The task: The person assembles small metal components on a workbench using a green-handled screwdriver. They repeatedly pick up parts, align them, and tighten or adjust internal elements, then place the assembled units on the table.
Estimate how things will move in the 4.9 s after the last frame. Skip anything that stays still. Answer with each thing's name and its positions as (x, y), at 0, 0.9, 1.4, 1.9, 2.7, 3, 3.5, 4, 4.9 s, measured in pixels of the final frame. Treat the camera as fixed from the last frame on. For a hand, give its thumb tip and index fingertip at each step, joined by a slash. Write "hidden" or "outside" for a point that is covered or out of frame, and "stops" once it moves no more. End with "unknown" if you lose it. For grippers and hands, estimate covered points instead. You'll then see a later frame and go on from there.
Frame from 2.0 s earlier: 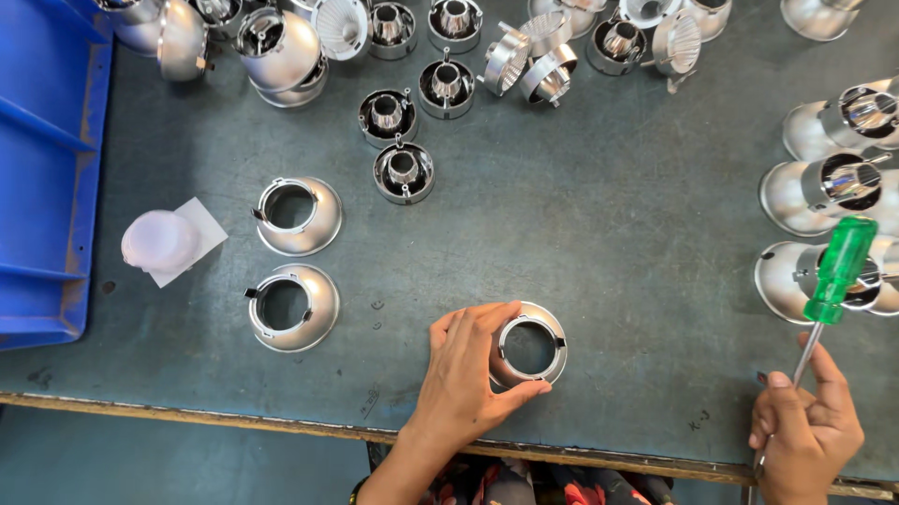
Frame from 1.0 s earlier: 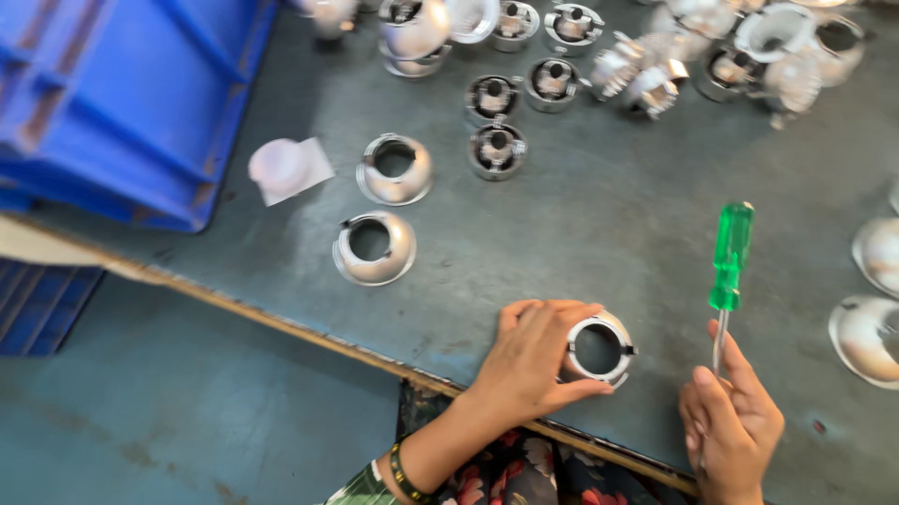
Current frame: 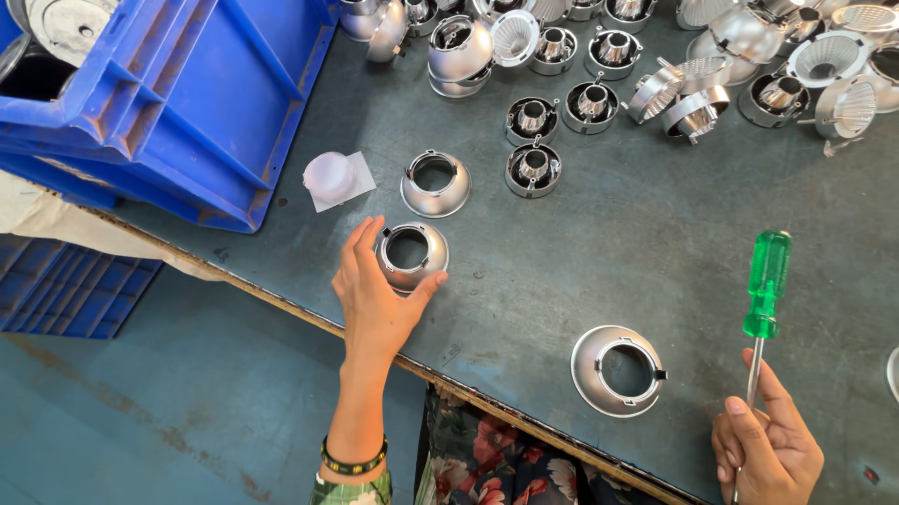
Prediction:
green-handled screwdriver: (760, 334) (745, 340) (729, 343) (681, 347) (663, 349) (660, 352) (655, 359) (659, 364) (684, 379)
silver reflector cone: (617, 370) (617, 370) (617, 370) (621, 388) stops
silver reflector cone: (413, 257) (470, 263) stops
round chrome insert: (532, 168) (530, 173) (587, 225) (637, 380) (633, 380) (634, 380) (637, 383) (633, 384) (629, 386)
left hand: (441, 276)/(379, 222) (527, 204)/(534, 129) (582, 275)/(582, 190) (633, 428)/(647, 330) (647, 440)/(649, 331) (646, 451)/(649, 339) (653, 434)/(647, 351) (640, 435)/(638, 354) (649, 439)/(639, 336)
right hand: (734, 405)/(745, 359) (720, 410)/(735, 361) (689, 417)/(722, 363) (637, 428)/(688, 363) (632, 431)/(680, 360) (630, 432)/(688, 361) (637, 444)/(695, 366) (635, 445)/(700, 370) (683, 462)/(706, 403)

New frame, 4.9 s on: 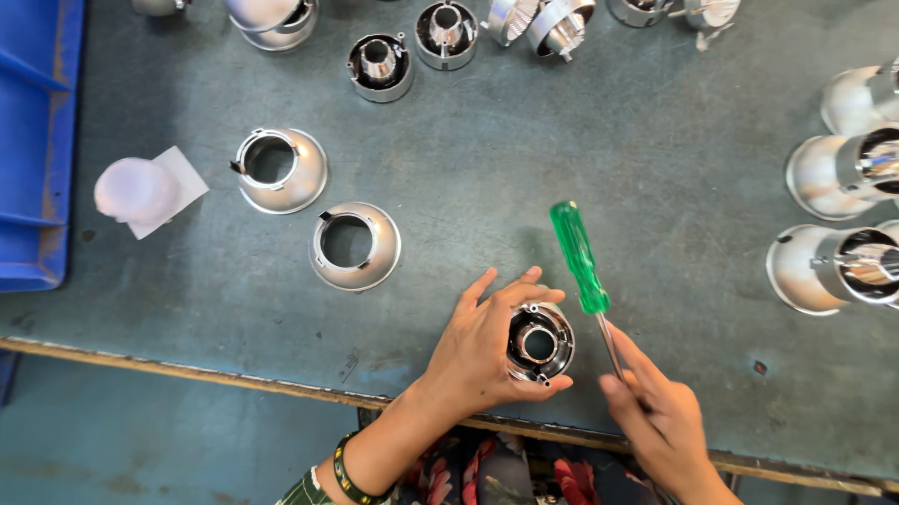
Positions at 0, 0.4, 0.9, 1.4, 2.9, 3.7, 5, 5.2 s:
green-handled screwdriver: (597, 309) (717, 442) (612, 398) (610, 371) (708, 433) (620, 381) (692, 407) (586, 352)
silver reflector cone: (538, 342) (539, 346) (536, 347) (534, 342) (536, 340) (534, 351) (504, 317) (506, 319)
round chrome insert: (538, 344) (535, 348) (533, 350) (532, 347) (538, 351) (536, 359) (497, 321) (498, 322)
left hand: (568, 386)/(541, 288) (568, 395)/(527, 275) (564, 394)/(526, 274) (562, 396)/(527, 277) (580, 390)/(522, 308) (530, 410)/(523, 290) (537, 358)/(480, 259) (532, 354)/(477, 257)
right hand: (607, 388)/(619, 326) (689, 484)/(690, 425) (631, 467)/(633, 405) (625, 447)/(629, 389) (694, 481)/(718, 431) (642, 450)/(643, 401) (663, 434)/(669, 384) (628, 427)/(624, 374)

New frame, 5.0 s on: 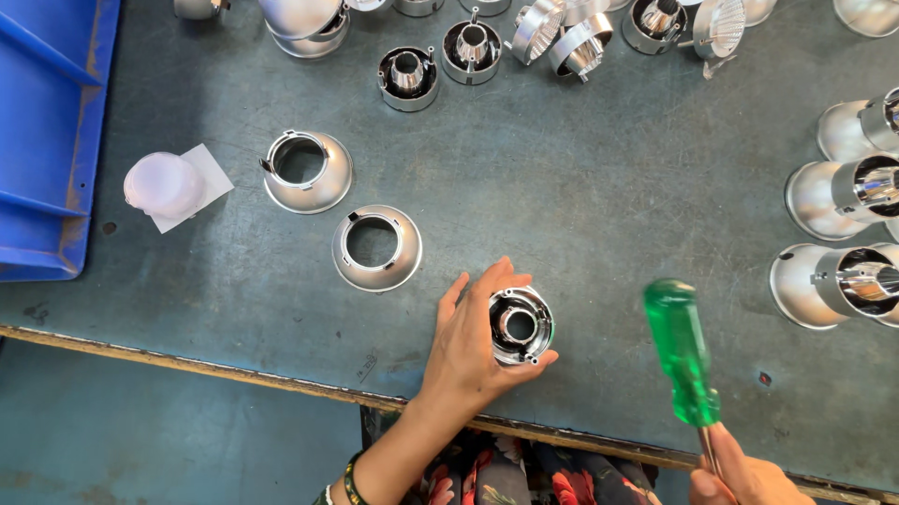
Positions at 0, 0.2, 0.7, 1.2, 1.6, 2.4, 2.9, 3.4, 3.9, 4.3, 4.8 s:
green-handled screwdriver: (698, 418) (593, 362) (613, 353) (626, 370) (608, 380) (628, 394) (640, 377) (676, 339) (669, 349) (711, 354) (704, 345)
silver reflector cone: (518, 324) (519, 326) (517, 326) (508, 332) (527, 317) (540, 340) (540, 342) (561, 364) (464, 342) (645, 298) (627, 317)
round chrome insert: (518, 325) (519, 327) (518, 328) (516, 328) (540, 315) (547, 350) (545, 350) (521, 359) (411, 323) (603, 325) (588, 282)
left hand: (556, 363)/(504, 264) (550, 360)/(501, 262) (546, 362)/(499, 263) (503, 379)/(506, 276) (563, 361)/(501, 271) (577, 383)/(534, 307) (575, 383)/(532, 308) (551, 414)/(515, 310) (447, 358)/(419, 266) (604, 349)/(629, 280) (588, 333)/(604, 253)
right hand: (670, 446)/(676, 395) (636, 437)/(633, 385) (631, 428)/(632, 371) (642, 440)/(646, 385) (629, 449)/(627, 390) (662, 467)/(659, 421) (656, 444)/(651, 394) (669, 404)/(676, 354) (652, 409)/(661, 360) (674, 409)/(681, 359) (670, 400)/(679, 352)

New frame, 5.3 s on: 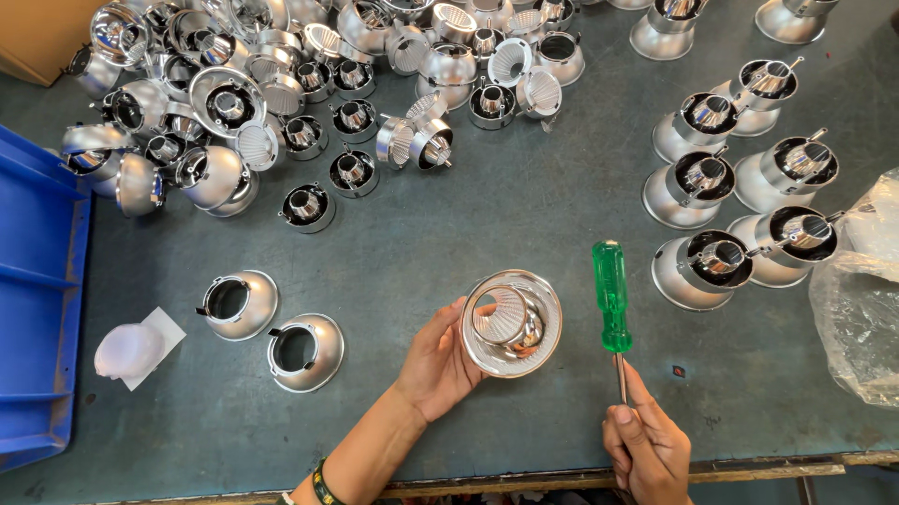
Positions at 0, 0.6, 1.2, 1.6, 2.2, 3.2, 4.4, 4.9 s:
green-handled screwdriver: (618, 348) (592, 343) (466, 274) stops
silver reflector cone: (511, 324) (513, 336) (497, 320) (500, 326) (525, 339) (477, 283) (480, 359) (481, 362)
round chrome insert: (497, 316) (486, 314) (472, 301) (464, 311) (474, 325) (478, 323) (481, 356) (482, 359)
left hand: (457, 304)/(497, 308) (457, 312)/(492, 309) (446, 297)/(484, 291) (457, 321)/(483, 285) (495, 368)/(478, 286) (501, 355)/(457, 298) (509, 400)/(469, 319) (511, 403)/(468, 323)
right hand: (623, 410)/(621, 360) (598, 414)/(605, 360) (526, 368)/(530, 309) (465, 382)/(493, 313) (495, 387)/(526, 280) (512, 342)/(521, 290) unknown

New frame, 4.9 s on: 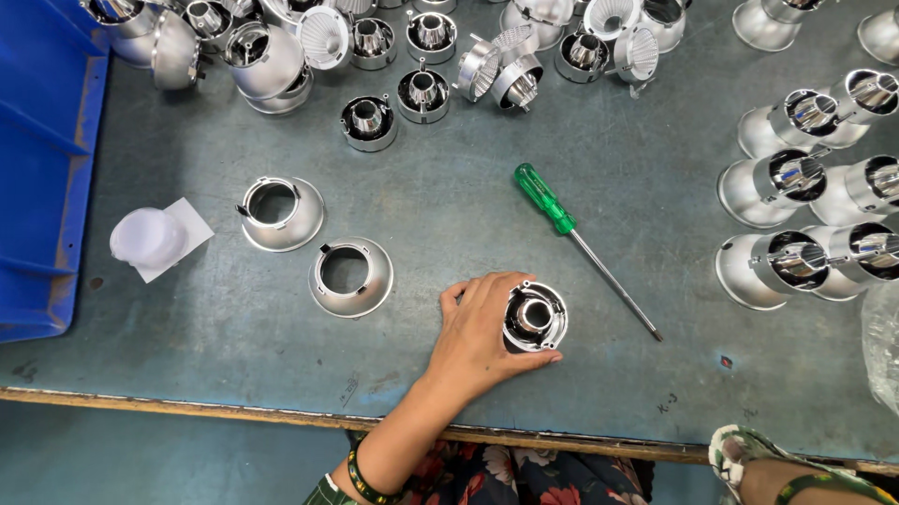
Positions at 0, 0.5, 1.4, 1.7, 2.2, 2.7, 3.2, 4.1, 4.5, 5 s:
green-handled screwdriver: (569, 229) (569, 229) (609, 297) (642, 348) (581, 293) (583, 273) stops
silver reflector cone: (534, 318) (532, 315) (519, 314) (519, 314) (507, 322) stops
round chrome insert: (535, 316) (534, 312) (523, 311) (522, 315) (498, 328) stops
assembled silver reflector unit: (768, 269) (768, 269) (768, 269) (768, 269) (768, 269) (837, 281) (745, 270) stops
assembled silver reflector unit: (787, 125) (787, 125) (787, 125) (787, 125) (787, 125) (787, 125) (787, 125) (787, 125) (782, 114) (857, 69)
left hand: (557, 363)/(528, 277) (555, 358)/(526, 273) (544, 350)/(505, 273) (541, 355)/(504, 276) (521, 359)/(488, 286) stops

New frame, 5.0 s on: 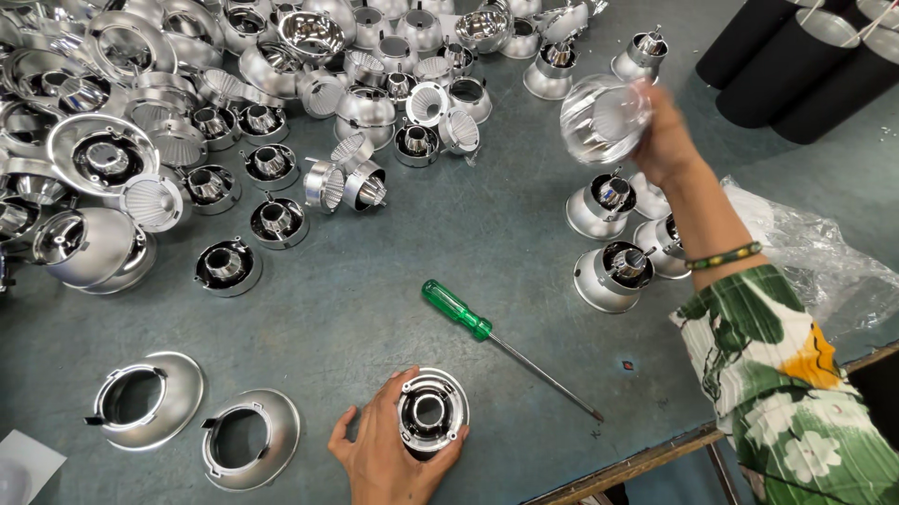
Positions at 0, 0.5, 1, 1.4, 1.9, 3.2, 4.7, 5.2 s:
silver reflector cone: (433, 404) (428, 403) (361, 402) stops
round chrome insert: (428, 412) (423, 410) (352, 394) stops
assembled silver reflector unit: (600, 206) (600, 206) (600, 206) (618, 159) (446, 417) (460, 419) stops
assembled silver reflector unit: (605, 119) (554, 167) (523, 244) stops
assembled silver reflector unit: (648, 194) (648, 194) (648, 194) (648, 194) (648, 194) (648, 194) (691, 164) (721, 137)
left hand: (463, 435)/(407, 366) (457, 432)/(401, 366) (395, 408)/(280, 395) (403, 420)/(330, 407) (476, 456)/(406, 383) (480, 456)/(433, 379) (478, 452)/(433, 377) (477, 448)/(431, 379)
right hand: (633, 53)/(586, 72) (541, 178)/(552, 125) (548, 217)/(559, 147) (607, 173)/(607, 123) (447, 467)/(430, 376) (563, 337)/(572, 287) (663, 142)/(703, 103) (761, 89)/(728, 91)

